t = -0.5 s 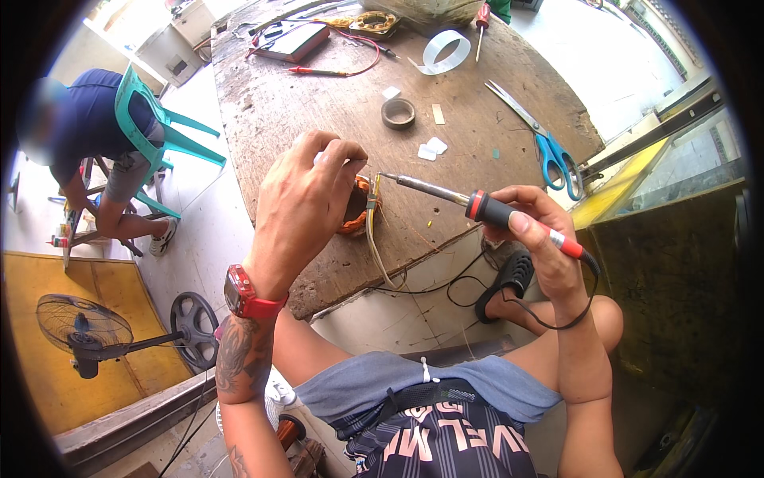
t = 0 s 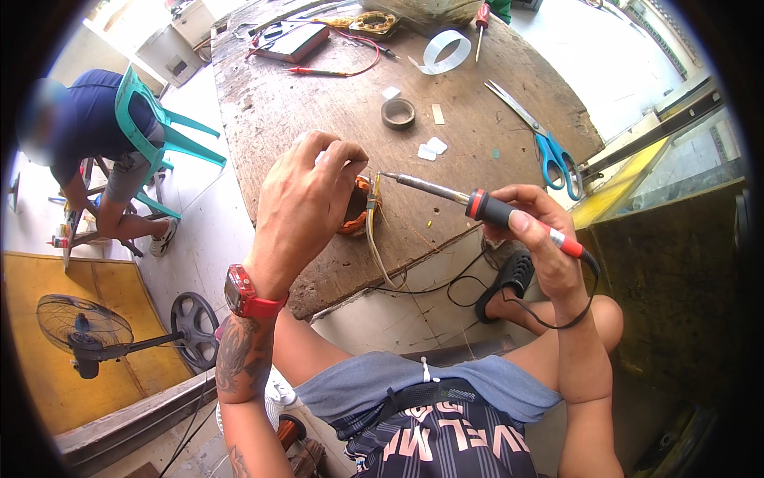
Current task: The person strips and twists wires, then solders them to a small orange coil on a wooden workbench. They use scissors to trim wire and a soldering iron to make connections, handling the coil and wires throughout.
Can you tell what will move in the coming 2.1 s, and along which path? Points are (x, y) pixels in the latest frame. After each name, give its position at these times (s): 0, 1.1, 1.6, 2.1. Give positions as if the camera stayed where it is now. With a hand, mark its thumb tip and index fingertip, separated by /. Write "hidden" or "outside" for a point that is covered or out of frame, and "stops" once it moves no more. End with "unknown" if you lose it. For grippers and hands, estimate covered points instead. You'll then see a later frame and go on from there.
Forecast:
left hand: (355, 167)/(353, 158) (352, 168)/(352, 160) (347, 166)/(348, 158) (337, 174)/(335, 164)

